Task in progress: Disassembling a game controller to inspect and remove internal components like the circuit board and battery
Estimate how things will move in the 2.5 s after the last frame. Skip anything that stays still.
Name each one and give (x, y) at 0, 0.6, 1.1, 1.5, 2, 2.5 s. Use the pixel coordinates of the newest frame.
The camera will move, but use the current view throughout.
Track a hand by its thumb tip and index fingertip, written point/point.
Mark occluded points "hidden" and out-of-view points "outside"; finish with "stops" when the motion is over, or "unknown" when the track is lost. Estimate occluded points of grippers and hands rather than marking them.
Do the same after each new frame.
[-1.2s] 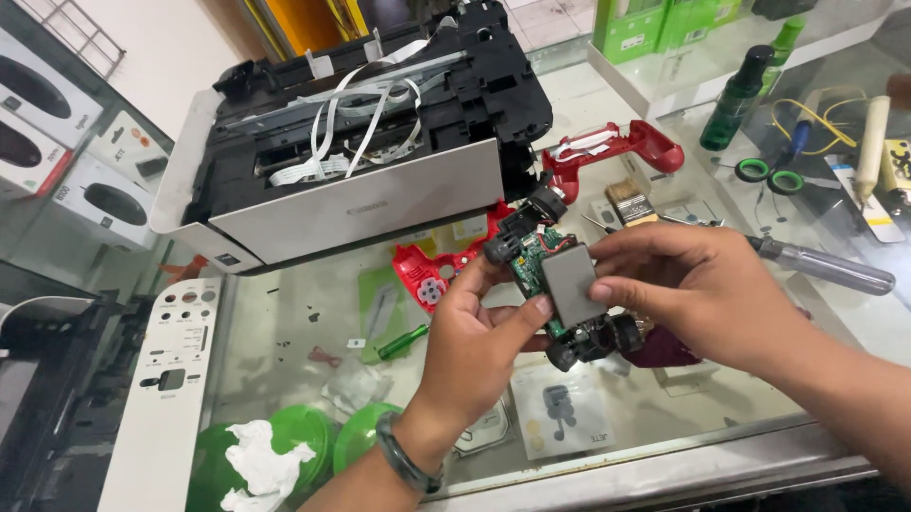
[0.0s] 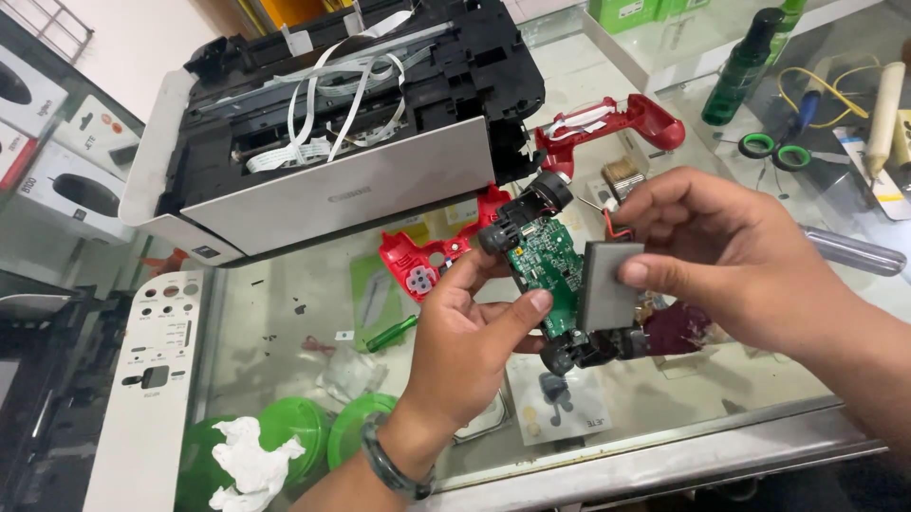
gray rectangular battery: (611, 286) (586, 296) (570, 296) (563, 282) (580, 283) (588, 282)
left hand: (545, 295)/(529, 249) (547, 298)/(544, 264) (543, 293)/(545, 256) (531, 288)/(525, 248) (549, 301)/(525, 263) (532, 290)/(509, 249)
right hand: (628, 276)/(621, 224) (617, 284)/(602, 239) (602, 289)/(589, 249) (606, 268)/(605, 239) (563, 329)/(573, 236) (582, 329)/(567, 227)

